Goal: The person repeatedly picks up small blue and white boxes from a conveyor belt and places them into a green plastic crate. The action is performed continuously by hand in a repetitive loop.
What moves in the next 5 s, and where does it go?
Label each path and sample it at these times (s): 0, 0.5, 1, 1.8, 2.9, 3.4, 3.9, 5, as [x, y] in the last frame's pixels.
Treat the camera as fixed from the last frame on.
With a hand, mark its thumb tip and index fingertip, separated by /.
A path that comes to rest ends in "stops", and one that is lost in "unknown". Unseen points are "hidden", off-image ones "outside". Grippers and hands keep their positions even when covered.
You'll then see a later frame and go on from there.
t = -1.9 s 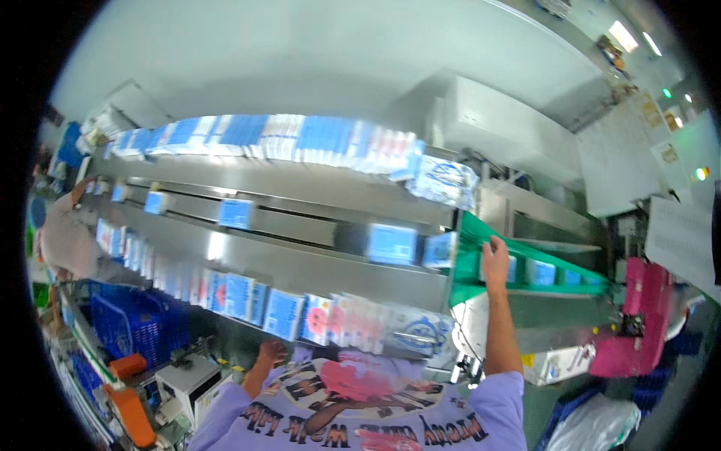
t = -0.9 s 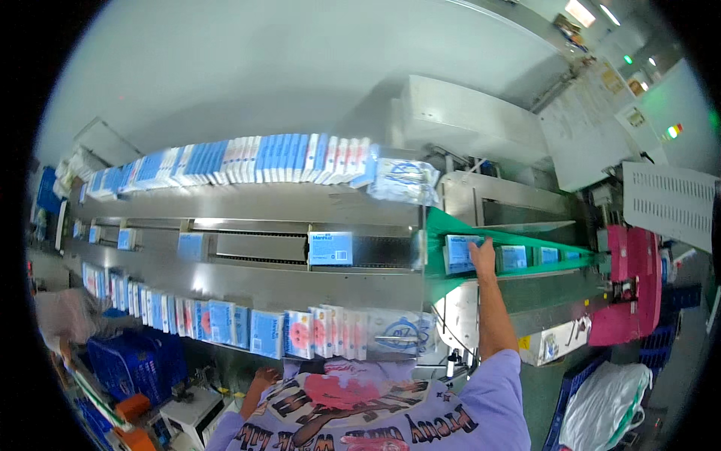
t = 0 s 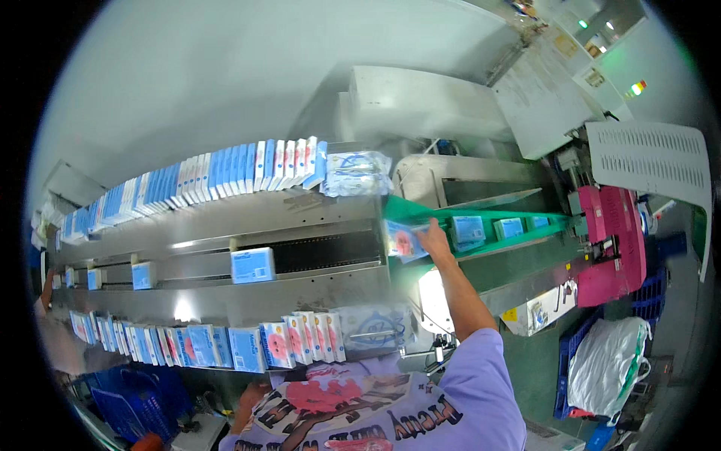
blue and white box: [406, 240] [404, 254] [489, 242] [489, 242] hidden hidden hidden hidden
blue and white box: [252, 265] [252, 265] [400, 243] [489, 237] hidden hidden hidden hidden
blue and white box: [143, 275] [143, 275] [232, 265] [343, 252] [432, 242] [460, 238] [460, 238] hidden
blue and white box: hidden hidden [142, 276] [142, 276] [142, 276] [397, 241] [482, 236] hidden
blue and white box: hidden hidden hidden [108, 269] [177, 266] [232, 268] [293, 260] [421, 242]
blue and white box: hidden hidden hidden hidden [102, 279] [102, 279] [102, 279] [286, 259]
left hand: [263, 391]/[266, 393] [305, 250]/[310, 241] [244, 255]/[247, 246] [213, 250]/[212, 238] [185, 258]/[183, 246] [229, 258]/[228, 252] [248, 249]/[250, 237] [272, 251]/[275, 241]
right hand: [418, 232]/[433, 218] [436, 217]/[444, 208] [416, 233]/[425, 223] [425, 234]/[429, 225] [433, 227]/[435, 217] [414, 233]/[427, 222] [446, 226]/[458, 215] [437, 229]/[449, 218]

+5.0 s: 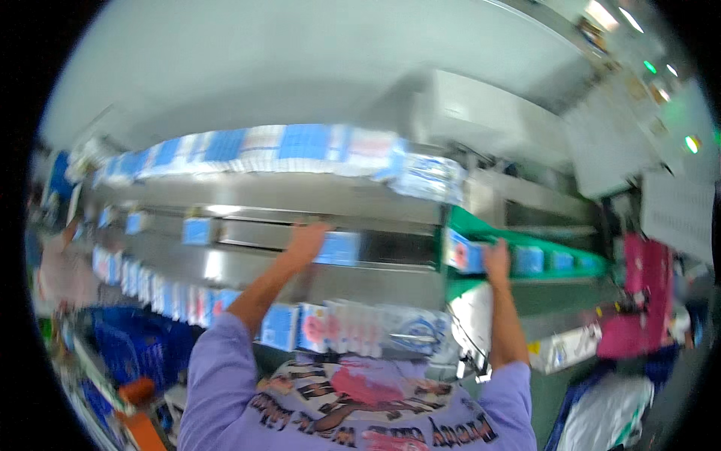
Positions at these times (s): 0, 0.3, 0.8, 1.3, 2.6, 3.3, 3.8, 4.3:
blue and white box: [473, 257] [539, 263] [539, 263] hidden hidden hidden hidden hidden
blue and white box: [337, 248] [384, 252] [458, 251] [525, 263] hidden hidden hidden hidden
blue and white box: [198, 231] [198, 231] [288, 243] [349, 251] [477, 261] [511, 259] hidden hidden
blue and white box: hidden hidden [180, 223] [180, 223] [180, 223] [456, 250] [475, 262] [505, 254]
blue and white box: hidden hidden hidden hidden [214, 233] [298, 247] [366, 250] [449, 247]
blue and white box: hidden hidden hidden hidden hidden [180, 238] [180, 238] [267, 244]
left hand: [324, 237]/[329, 229] [264, 225]/[265, 215] [288, 237]/[289, 230] [288, 233]/[290, 221] [267, 231]/[267, 220] [294, 242]/[295, 233] [254, 230]/[252, 218] [274, 239]/[276, 231]
right hand: [486, 247]/[500, 238] [489, 248]/[493, 240] [472, 243]/[483, 233] [492, 247]/[500, 237] [487, 247]/[493, 239] [472, 247]/[486, 239] [492, 246]/[498, 236] [468, 242]/[476, 234]

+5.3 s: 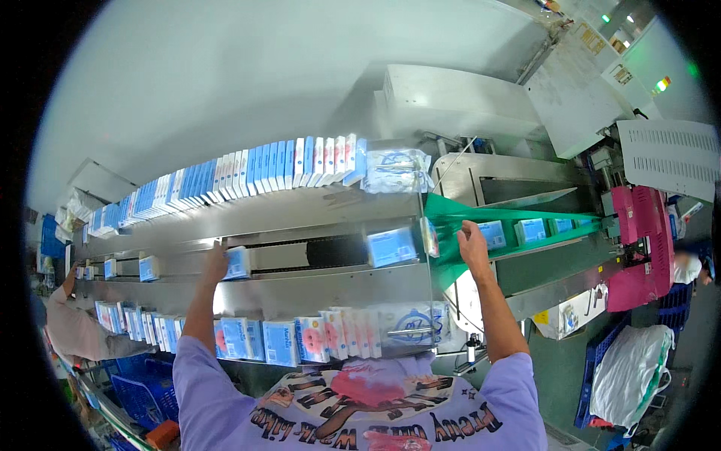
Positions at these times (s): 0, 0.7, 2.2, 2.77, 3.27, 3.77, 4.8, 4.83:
blue and white box: [391, 247] [460, 237] hidden hidden hidden hidden hidden hidden
blue and white box: [235, 263] [321, 258] [469, 240] [503, 234] hidden hidden hidden hidden
blue and white box: hidden [190, 266] [190, 266] [431, 235] [428, 247] [474, 238] stops
blue and white box: hidden hidden [207, 266] [278, 263] [344, 254] [344, 254] [481, 229] [493, 234]
blue and white box: hidden hidden [167, 269] [167, 269] [167, 269] [244, 267] [381, 250] [381, 250]
blue and white box: hidden hidden hidden hidden [106, 276] [106, 276] [220, 279] [237, 265]
left hand: [228, 258]/[226, 249] [307, 253]/[309, 242] [236, 251]/[234, 241] [276, 253]/[275, 247] [278, 247]/[279, 238] [253, 262]/[253, 256] [238, 270]/[237, 261] [244, 265]/[243, 257]
right hand: [458, 232]/[463, 222] [472, 227]/[485, 218] [473, 228]/[476, 219] [458, 227]/[468, 218] [483, 225]/[489, 213] [455, 224]/[459, 215] stops

